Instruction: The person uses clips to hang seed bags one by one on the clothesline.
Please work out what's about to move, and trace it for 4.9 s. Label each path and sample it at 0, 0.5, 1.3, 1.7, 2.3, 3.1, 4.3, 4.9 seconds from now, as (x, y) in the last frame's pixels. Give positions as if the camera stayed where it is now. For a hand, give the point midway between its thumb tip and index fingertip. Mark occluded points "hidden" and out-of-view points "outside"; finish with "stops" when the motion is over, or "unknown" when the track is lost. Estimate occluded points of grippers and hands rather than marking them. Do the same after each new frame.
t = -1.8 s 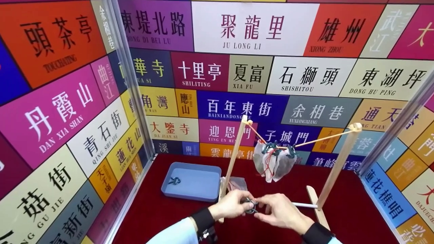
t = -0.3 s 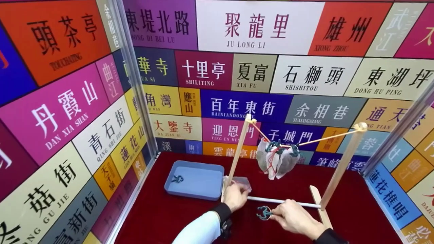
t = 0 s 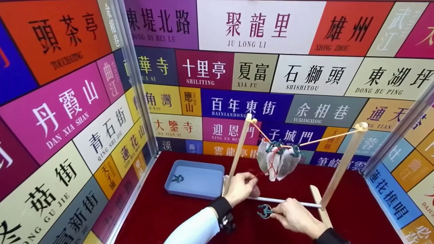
green plastic clip: (265, 211) (266, 213) (283, 191) (312, 168) (334, 137) (309, 145) (311, 150) (311, 150)
white mesh seed bag: (252, 190) (247, 210) (257, 221) (306, 195) (307, 155) (300, 160) stops
left hand: (260, 178) (249, 194) (267, 205) (305, 184) (313, 140) (304, 142) (214, 146) (184, 180)
right hand: (279, 214) (278, 216) (293, 191) (326, 171) (349, 140) (319, 145) (311, 182) (303, 194)

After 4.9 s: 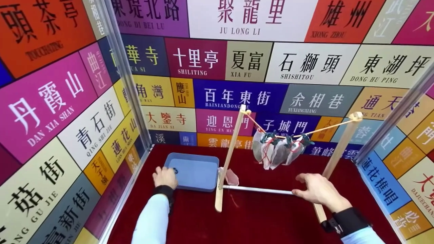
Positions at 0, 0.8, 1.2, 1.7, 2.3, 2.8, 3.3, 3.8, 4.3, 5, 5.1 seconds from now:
green plastic clip: (174, 171) hidden hidden hidden hidden (200, 172) (243, 187) (258, 192) (267, 197) (269, 202) (269, 203)
left hand: (178, 172) (187, 177) (186, 177) (187, 177) (184, 173) (206, 165) (246, 175) (260, 181) (241, 187) (243, 182) (246, 179)
right hand: (298, 184) (299, 193) (297, 194) (297, 199) (293, 200) (285, 200) (267, 192) (265, 193) (280, 200) stops

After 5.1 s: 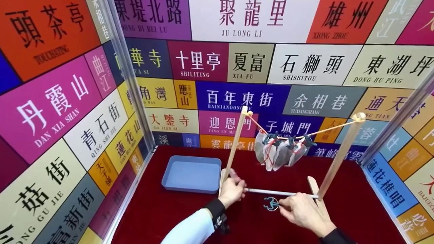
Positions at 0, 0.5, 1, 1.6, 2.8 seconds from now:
green plastic clip: (271, 204) (270, 207) (273, 207) (265, 185) hidden
white mesh seed bag: (234, 178) (239, 198) (236, 195) (242, 166) hidden
left hand: (248, 181) (243, 186) (229, 185) (245, 157) unknown
right hand: (284, 204) (282, 207) (288, 209) (279, 185) unknown

